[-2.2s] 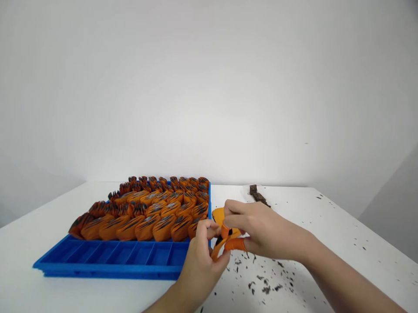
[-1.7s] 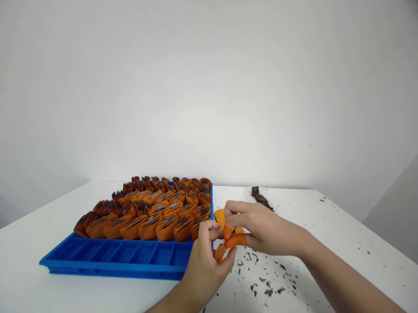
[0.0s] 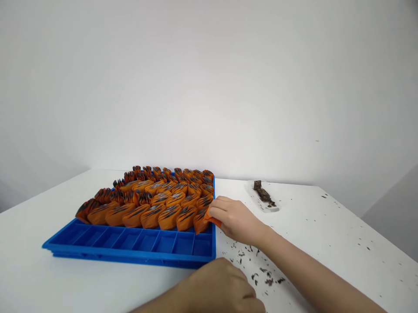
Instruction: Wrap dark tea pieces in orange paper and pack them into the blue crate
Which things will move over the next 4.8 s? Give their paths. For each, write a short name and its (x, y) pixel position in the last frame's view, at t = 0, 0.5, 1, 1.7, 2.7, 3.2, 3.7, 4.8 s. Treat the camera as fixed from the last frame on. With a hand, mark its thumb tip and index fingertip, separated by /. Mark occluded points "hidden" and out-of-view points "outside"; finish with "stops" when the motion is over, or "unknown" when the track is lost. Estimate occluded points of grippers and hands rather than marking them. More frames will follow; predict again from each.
orange paper pouch: hidden hidden hidden hidden (227, 212) (227, 212) (233, 210) (237, 240)
left hand: outside/(245, 311) (194, 222)/(199, 217) (197, 226)/(190, 228) (196, 227)/(196, 219) (204, 221)/(211, 216) (209, 220)/(210, 215) (217, 220)/(217, 215) (234, 248)/(236, 250)
right hand: (211, 215)/(211, 221) (216, 212)/(214, 219) (213, 210)/(212, 215) (209, 215)/(210, 220) (236, 217)/(232, 206) (229, 218)/(231, 206) (236, 218)/(246, 210) (269, 183)/(271, 184)

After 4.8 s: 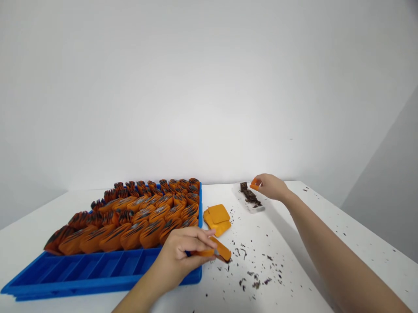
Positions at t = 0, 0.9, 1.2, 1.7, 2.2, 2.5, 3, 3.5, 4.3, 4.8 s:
orange paper pouch: (217, 249) (209, 240) (208, 242) (205, 239) (202, 234) (198, 235) (201, 247) (201, 237) stops
dark tea piece: hidden (253, 194) (252, 194) (248, 186) (216, 231) (224, 212) (256, 193) (220, 229) (206, 238) (202, 239)
left hand: (215, 257)/(216, 260) (205, 246)/(198, 254) (209, 243)/(197, 251) (209, 238)/(200, 244) (214, 245)/(202, 223) (206, 233)/(214, 232) (210, 243)/(207, 250) (213, 235)/(201, 230) (219, 249)/(202, 228) (213, 245)/(199, 227)
right hand: (252, 185)/(254, 186) (251, 193)/(252, 192) (252, 188)/(253, 188) (253, 184)/(255, 185) (227, 225)/(229, 228) (233, 208)/(237, 211) (261, 192)/(263, 193) (229, 226)/(237, 227) (218, 236)/(215, 237) (214, 245)/(217, 237)

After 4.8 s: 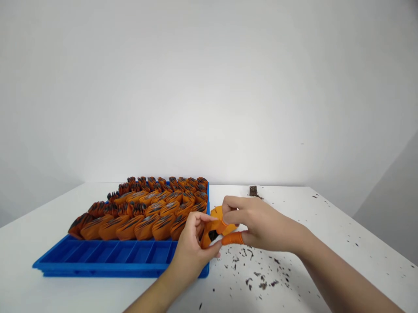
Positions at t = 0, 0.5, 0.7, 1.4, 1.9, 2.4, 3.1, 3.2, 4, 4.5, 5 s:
orange paper pouch: (210, 235) (208, 237) (207, 235) (219, 229) (191, 250) (191, 257) (191, 251) stops
orange paper pouch: hidden hidden hidden hidden hidden hidden (220, 210) (221, 207) (237, 243) (237, 243) (234, 247)
left hand: (223, 242)/(209, 223) (216, 242)/(205, 224) (214, 236)/(204, 225) (207, 256)/(206, 247) (159, 282)/(169, 267) (160, 284)/(171, 268) (161, 283)/(170, 267) (162, 285)/(169, 268) (242, 240)/(256, 237) (242, 241)/(239, 253) (241, 245)/(236, 241)
right hand: (224, 241)/(227, 234) (225, 231)/(227, 237) (226, 229)/(227, 238) (233, 215)/(229, 219) (201, 237)/(199, 243) (196, 253)/(192, 237) (231, 217)/(228, 216) (235, 209)/(230, 209) (238, 247)/(235, 238) (262, 194)/(262, 191) (260, 203)/(261, 199)

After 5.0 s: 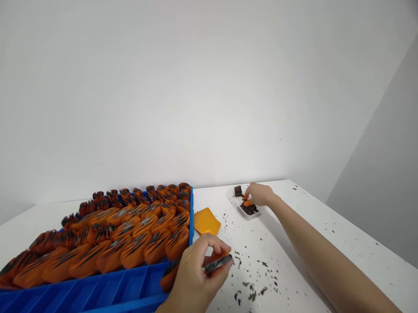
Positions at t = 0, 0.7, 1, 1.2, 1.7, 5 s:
orange paper pouch: (218, 263) (209, 256) (208, 256) (208, 257) (207, 258) hidden
dark tea piece: (248, 206) (203, 250) (202, 250) (204, 251) (205, 252) hidden
left hand: (225, 260)/(220, 257) (225, 252)/(213, 238) (223, 252)/(211, 235) (224, 255)/(213, 236) (220, 254)/(214, 239) unknown
right hand: (245, 204)/(246, 199) (210, 246)/(214, 232) (212, 253)/(212, 233) (218, 264)/(211, 245) (220, 246)/(219, 246) (208, 239)/(208, 215)

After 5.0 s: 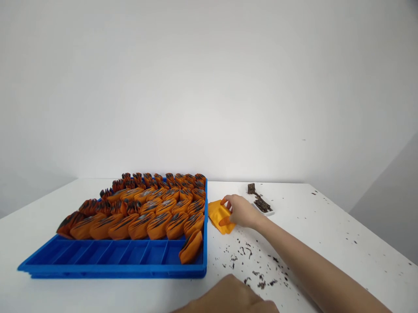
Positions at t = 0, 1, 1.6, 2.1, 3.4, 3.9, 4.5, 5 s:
orange paper pouch: (219, 211) (248, 237) (248, 246) (252, 249) (243, 247) (241, 241) (236, 236) (237, 229)
dark tea piece: hidden hidden hidden hidden (266, 196) (262, 228) (243, 222) (245, 221)
right hand: (222, 227)/(222, 205) (243, 254)/(230, 213) (249, 238)/(253, 236) (262, 189)/(263, 186) (266, 187)/(268, 188) (272, 226)/(265, 217) (249, 225)/(253, 218) (247, 220)/(244, 216)

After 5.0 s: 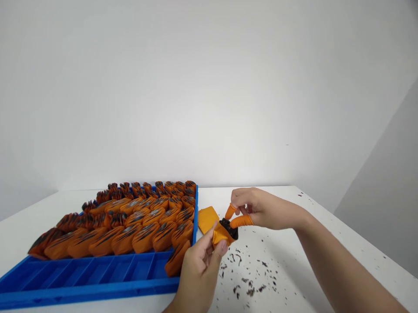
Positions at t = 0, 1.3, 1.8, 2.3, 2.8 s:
orange paper pouch: (223, 237) (221, 238) (195, 247) (183, 249) (179, 256)
left hand: (224, 240)/(225, 226) (216, 240)/(228, 231) outside/(261, 310) outside outside
right hand: (230, 226)/(229, 223) (230, 232)/(234, 229) (206, 237)/(207, 241) (199, 232)/(192, 245) (188, 248)/(189, 255)

